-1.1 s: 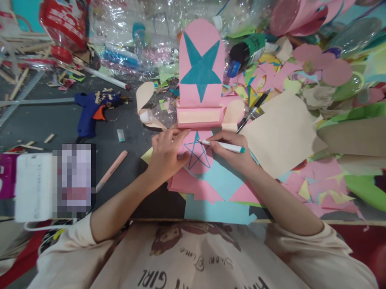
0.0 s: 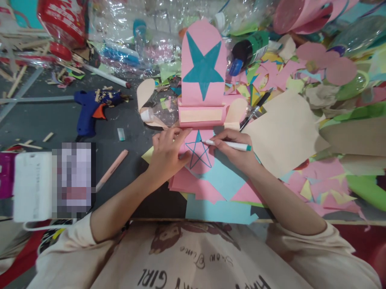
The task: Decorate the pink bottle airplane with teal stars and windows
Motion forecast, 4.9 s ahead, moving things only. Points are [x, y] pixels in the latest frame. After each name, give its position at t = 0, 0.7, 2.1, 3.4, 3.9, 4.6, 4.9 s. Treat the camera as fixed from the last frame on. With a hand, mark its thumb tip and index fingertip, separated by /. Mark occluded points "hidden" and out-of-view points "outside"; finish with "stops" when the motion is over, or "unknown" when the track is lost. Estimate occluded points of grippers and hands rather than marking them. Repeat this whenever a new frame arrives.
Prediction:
white marker with teal end: [228, 145] [228, 146] [222, 153] [225, 152] [222, 156] [224, 155] [229, 152]
right hand: [211, 141]/[211, 146] [211, 144]/[211, 149] [206, 151]/[202, 153] [207, 149]/[205, 154] [206, 154]/[204, 159] [207, 151]/[205, 157] [213, 148]/[208, 156]

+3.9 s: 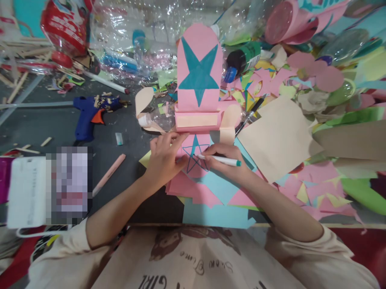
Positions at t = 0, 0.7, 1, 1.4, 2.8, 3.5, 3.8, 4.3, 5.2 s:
white marker with teal end: [218, 160] [220, 159] [225, 156] [223, 155] [223, 154] [223, 158] [225, 154] [224, 157] [222, 161]
right hand: [202, 158]/[201, 163] [204, 156]/[202, 161] [209, 153]/[204, 160] [206, 153]/[205, 152] [207, 152]/[206, 154] [206, 156]/[204, 160] [208, 151]/[206, 157] [208, 154]/[208, 162] [204, 158]/[207, 165]

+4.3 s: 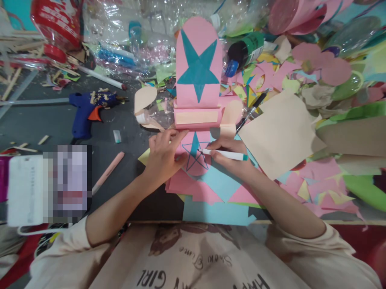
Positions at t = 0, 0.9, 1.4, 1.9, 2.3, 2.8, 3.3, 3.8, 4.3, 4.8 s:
white marker with teal end: [224, 154] [222, 158] [226, 152] [225, 159] [224, 160] [228, 155] [226, 158] [227, 157] [228, 156] [232, 148]
right hand: [208, 152]/[208, 159] [204, 156]/[207, 162] [210, 151]/[207, 152] [207, 159]/[207, 163] [207, 160]/[205, 163] [210, 153]/[208, 156] [207, 157]/[208, 162] [209, 156]/[210, 162] [212, 154]/[213, 162] [216, 144]/[215, 144]

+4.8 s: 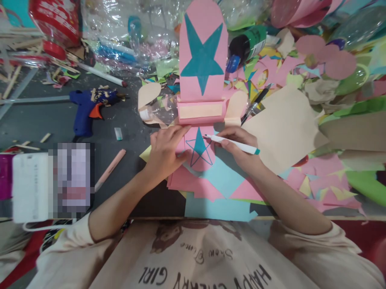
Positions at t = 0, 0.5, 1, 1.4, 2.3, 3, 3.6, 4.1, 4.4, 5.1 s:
white marker with teal end: [234, 144] [224, 160] [221, 160] [219, 168] [222, 163] [230, 162] [224, 162] [222, 170] [226, 162] [227, 161]
right hand: [218, 140]/[216, 141] [205, 157]/[206, 156] [204, 157]/[203, 159] [203, 165]/[203, 170] [203, 160]/[203, 163] [212, 156]/[209, 161] [204, 159]/[205, 163] [204, 164]/[204, 171] [207, 158]/[207, 162] [206, 159]/[209, 165]

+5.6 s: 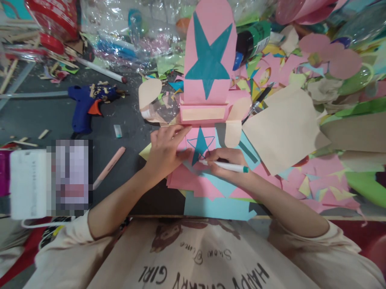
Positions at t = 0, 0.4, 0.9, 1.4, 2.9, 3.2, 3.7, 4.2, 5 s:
white marker with teal end: [224, 165] [226, 162] [228, 161] [224, 166] [231, 152] [232, 152] [233, 151] [239, 145] [234, 152]
right hand: [206, 161]/[209, 169] [206, 157]/[208, 165] [206, 157]/[210, 165] [205, 162]/[207, 170] [209, 150]/[214, 159] [210, 151]/[216, 159] [210, 148]/[218, 159] [222, 139]/[217, 145] [210, 149]/[218, 158]

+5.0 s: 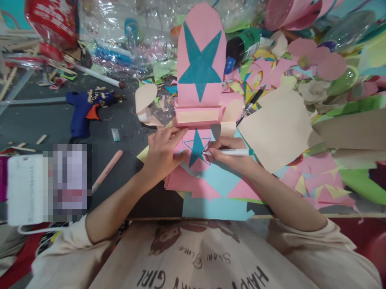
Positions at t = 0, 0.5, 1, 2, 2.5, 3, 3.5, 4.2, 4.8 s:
right hand: [207, 150]/[214, 159] [207, 153]/[222, 160] [206, 149]/[215, 158] [207, 149]/[219, 159] [211, 146]/[217, 154] [209, 151]/[224, 160] [211, 144]/[218, 153] [213, 153]/[226, 160] [213, 153]/[227, 159]

